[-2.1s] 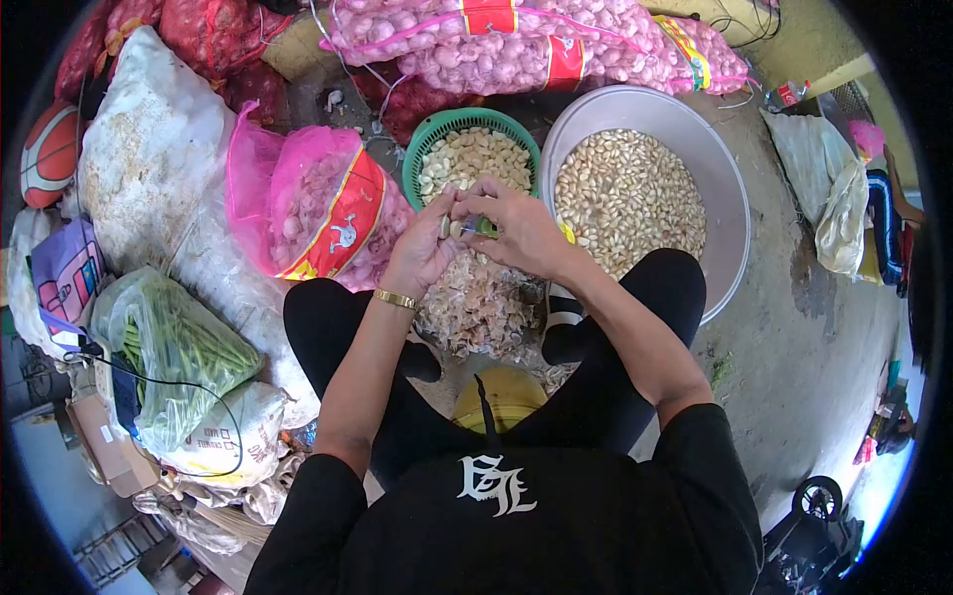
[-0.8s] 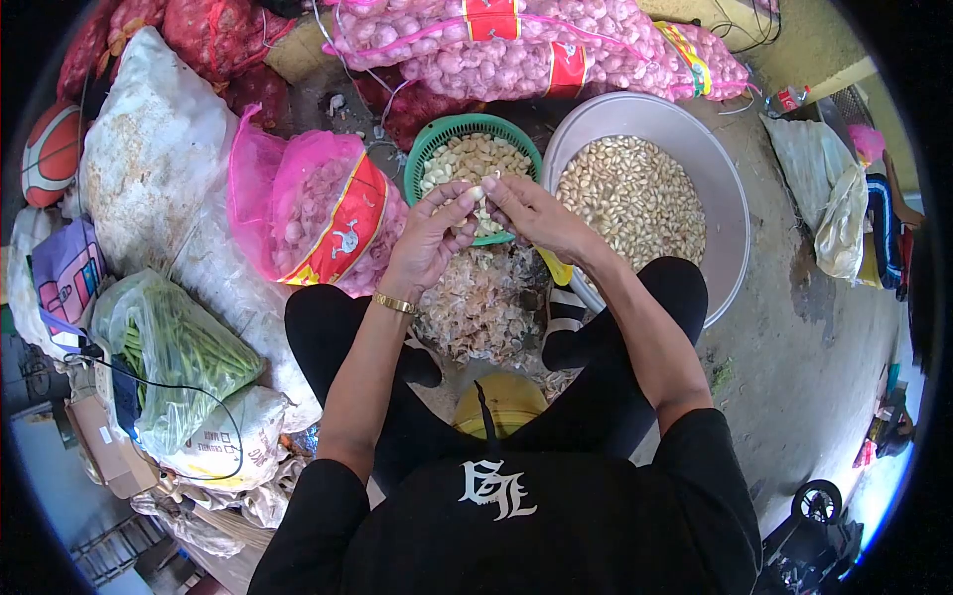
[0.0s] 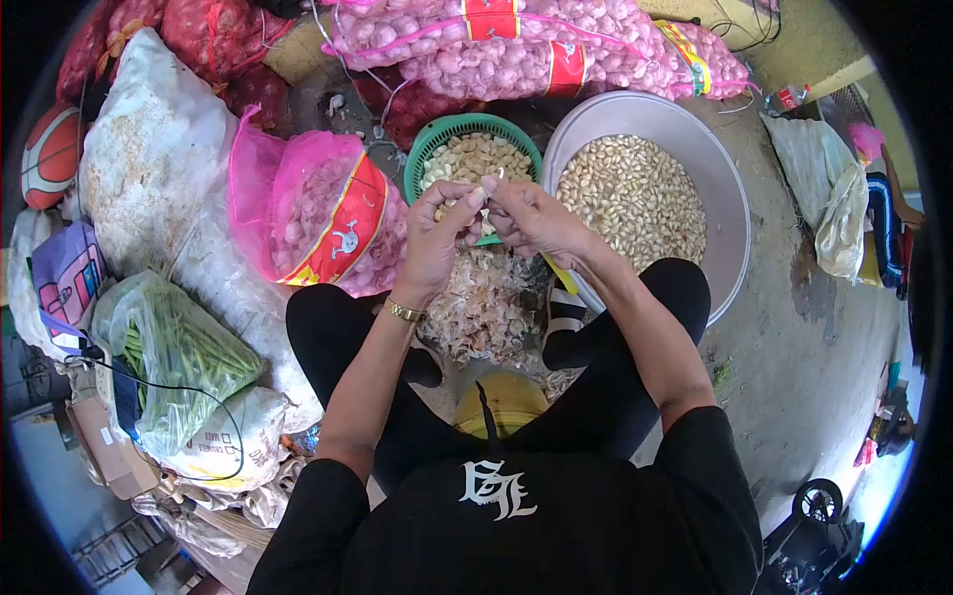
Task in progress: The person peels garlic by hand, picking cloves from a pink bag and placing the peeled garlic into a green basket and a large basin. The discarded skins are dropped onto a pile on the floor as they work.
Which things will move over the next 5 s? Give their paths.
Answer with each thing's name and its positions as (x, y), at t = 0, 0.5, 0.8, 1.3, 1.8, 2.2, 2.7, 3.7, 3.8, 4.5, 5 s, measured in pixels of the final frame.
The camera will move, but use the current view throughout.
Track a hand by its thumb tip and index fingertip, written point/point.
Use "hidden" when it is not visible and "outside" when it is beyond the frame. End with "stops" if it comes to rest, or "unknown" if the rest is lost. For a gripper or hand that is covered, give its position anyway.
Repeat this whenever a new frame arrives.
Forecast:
yellow-handled knife: (546, 259) (554, 256) (556, 259) (554, 265) (554, 268) (540, 250) (531, 245) (523, 213) (524, 210) stops
handful of garlic cloves: (471, 202) (474, 205) (478, 207) (467, 210) (476, 212) (431, 198) (427, 203) (463, 200) (465, 199) stops
left hand: (475, 197)/(474, 195) (470, 198)/(479, 180) (477, 204)/(492, 188) (481, 207)/(476, 199) (473, 205)/(472, 199) (415, 190)/(423, 183) (413, 195)/(421, 182) (464, 195)/(469, 179) (465, 196)/(470, 179) (458, 185)/(470, 170) (466, 189)/(474, 175)
right hand: (488, 179)/(506, 222) (488, 189)/(495, 206) (493, 191)/(492, 203) (489, 199)/(506, 215) (495, 207)/(503, 225) (493, 263)/(507, 243) (485, 254)/(503, 241) (491, 201)/(488, 191) (492, 200)/(489, 191) (489, 195)/(486, 189) (492, 202)/(494, 191)

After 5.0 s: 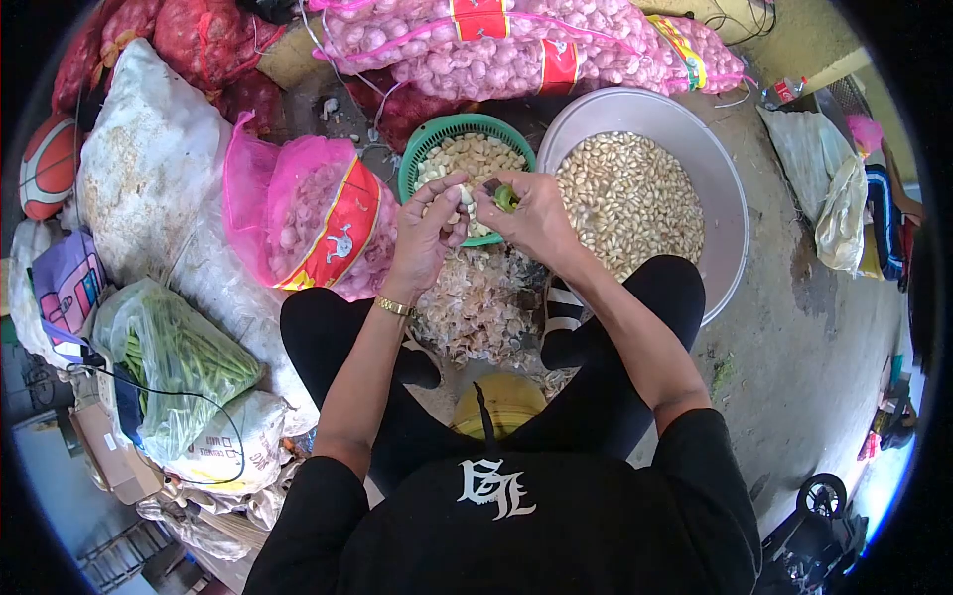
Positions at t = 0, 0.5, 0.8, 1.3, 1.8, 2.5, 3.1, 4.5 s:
yellow-handled knife: (514, 205) (514, 204) (512, 205) (533, 193) (518, 203) (517, 201) (524, 201) hidden
handful of garlic cloves: (460, 201) (455, 198) (455, 199) (438, 193) (453, 198) (458, 200) (438, 198) (467, 219)
left hand: (454, 191)/(462, 178) (465, 196)/(465, 185) (467, 196)/(465, 185) (447, 194)/(442, 181) (463, 200)/(460, 188) (455, 197)/(458, 188) (437, 191)/(445, 181) (470, 197)/(477, 184)
right hand: (479, 204)/(481, 194) (482, 203)/(488, 193) (478, 198)/(490, 193) (498, 174)/(501, 176) (475, 193)/(479, 189) (479, 191)/(484, 188) (479, 194)/(482, 197) (442, 414)/(445, 412)

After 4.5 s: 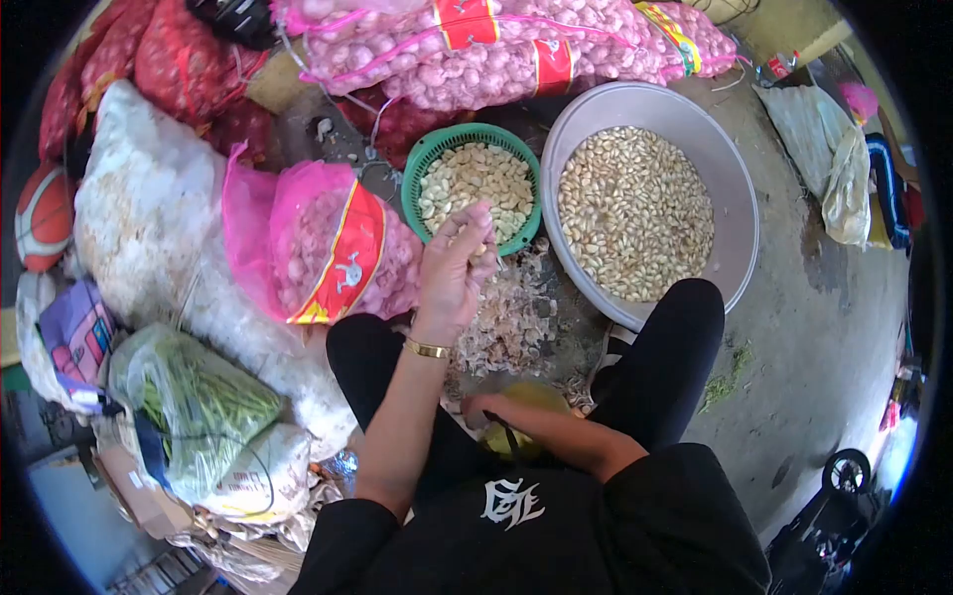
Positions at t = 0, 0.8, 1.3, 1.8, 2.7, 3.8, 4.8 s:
yellow-handled knife: hidden hidden hidden (543, 338) hidden (491, 275) (509, 275)
handful of garlic cloves: (478, 245) (453, 204) (411, 222) (441, 264) hidden (493, 236) (508, 235)
yellow plastic bucket stool: (524, 416) (512, 415) (503, 419) stops
left hand: (479, 222)/(484, 207) (457, 175)/(460, 173) (407, 191)/(415, 188) (437, 235)/(446, 234) (519, 224)/(485, 186) (340, 433)/(321, 420) (161, 462)/(122, 447)
right hand: (467, 430)/(470, 427) (467, 447)/(487, 435) (453, 438)/(464, 427) (513, 278)/(518, 296) (496, 185)/(469, 202) (482, 192)/(489, 210) (493, 199)/(501, 214)

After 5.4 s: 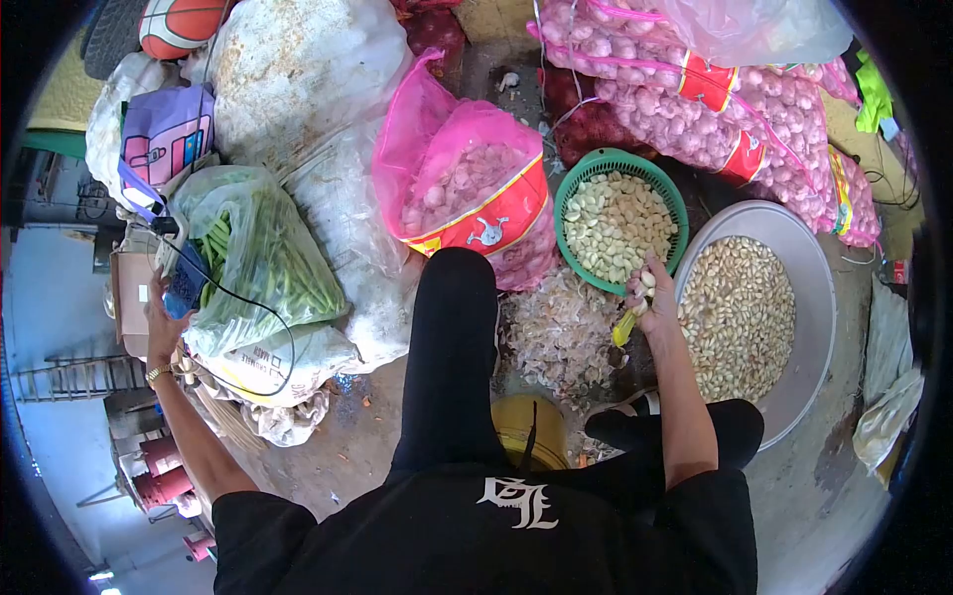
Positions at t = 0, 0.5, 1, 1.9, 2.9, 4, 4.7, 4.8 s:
yellow-handled knife: (627, 323) (623, 322) (638, 334) (629, 330) (630, 336) (640, 340) (662, 299) (674, 288)
handful of garlic cloves: (645, 289) (641, 287) (656, 303) (643, 298) (640, 300) (623, 282) (609, 260) (609, 251)
dark blue smartphone: (185, 280) (139, 291) hidden hidden hidden hidden hidden hidden
left hand: (193, 313)/(161, 266) (148, 302)/(121, 304) (154, 271)/(156, 281) (153, 276)/(157, 283) (118, 287)/(108, 281) (607, 238)/(633, 235) (598, 211)/(614, 229) (599, 203)/(615, 219)
right hand: (651, 252)/(649, 268) (648, 249)/(646, 267) (666, 266)/(662, 282) (654, 262)/(650, 282) (650, 260)/(643, 280) (652, 248)/(632, 253) (718, 243)/(675, 238) (643, 247)/(645, 255)

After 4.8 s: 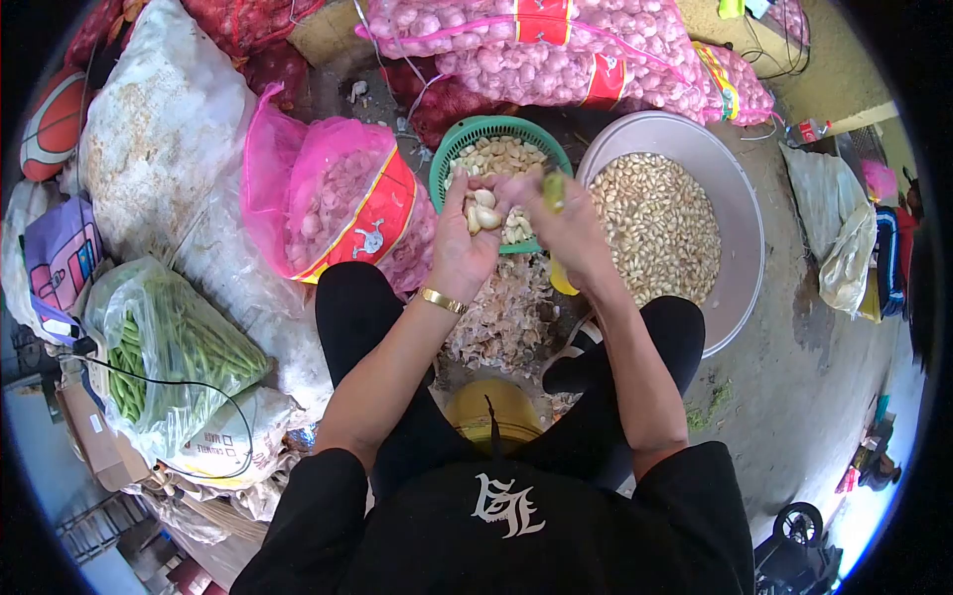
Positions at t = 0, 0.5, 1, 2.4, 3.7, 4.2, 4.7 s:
yellow-handled knife: (557, 220) (558, 212) (554, 264) (555, 200) hidden hidden hidden
handful of garlic cloves: (481, 211) (482, 208) (458, 201) (495, 206) stops
left hand: (454, 169)/(476, 178) (464, 174)/(478, 178) (472, 181)/(479, 177) (503, 196)/(510, 188) (488, 182)/(505, 186) (494, 189)/(514, 182) (491, 184)/(505, 178)
right hand: (507, 192)/(516, 199) (508, 200)/(514, 193) (522, 180)/(513, 180) (520, 178)/(518, 189) (507, 185)/(516, 196) (505, 193)/(526, 190) (501, 191)/(518, 193)

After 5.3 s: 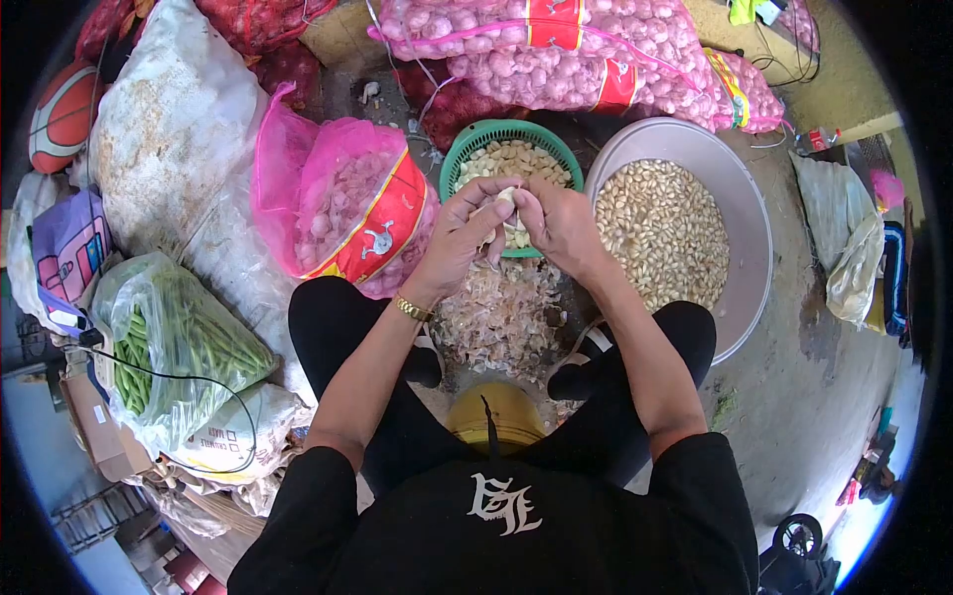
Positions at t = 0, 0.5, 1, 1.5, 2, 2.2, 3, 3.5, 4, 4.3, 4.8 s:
yellow-handled knife: hidden hidden (574, 208) (574, 196) (563, 182) (566, 181) (560, 185) (556, 186) (561, 183) (564, 185) (569, 194)
handful of garlic cloves: (502, 207) (495, 204) (462, 189) (472, 187) (499, 196) (500, 198) (496, 198) (505, 207) (491, 198) (492, 201) (494, 208)
left hand: (504, 200)/(517, 185) (499, 200)/(498, 188) (448, 171)/(479, 156) (454, 164)/(483, 176) (492, 174)/(518, 180) (491, 172)/(515, 179) (485, 171)/(513, 187) (502, 182)/(523, 187) (482, 173)/(512, 182) (489, 174)/(515, 188) (498, 183)/(513, 196)
right hand: (513, 197)/(525, 197) (508, 215)/(526, 211) (529, 190)/(549, 195) (536, 181)/(566, 182) (523, 167)/(521, 169) (527, 166)/(523, 171) (516, 177)/(518, 175) (522, 171)/(523, 179) (532, 166)/(536, 164) (532, 169)/(535, 170) (519, 186)/(543, 181)

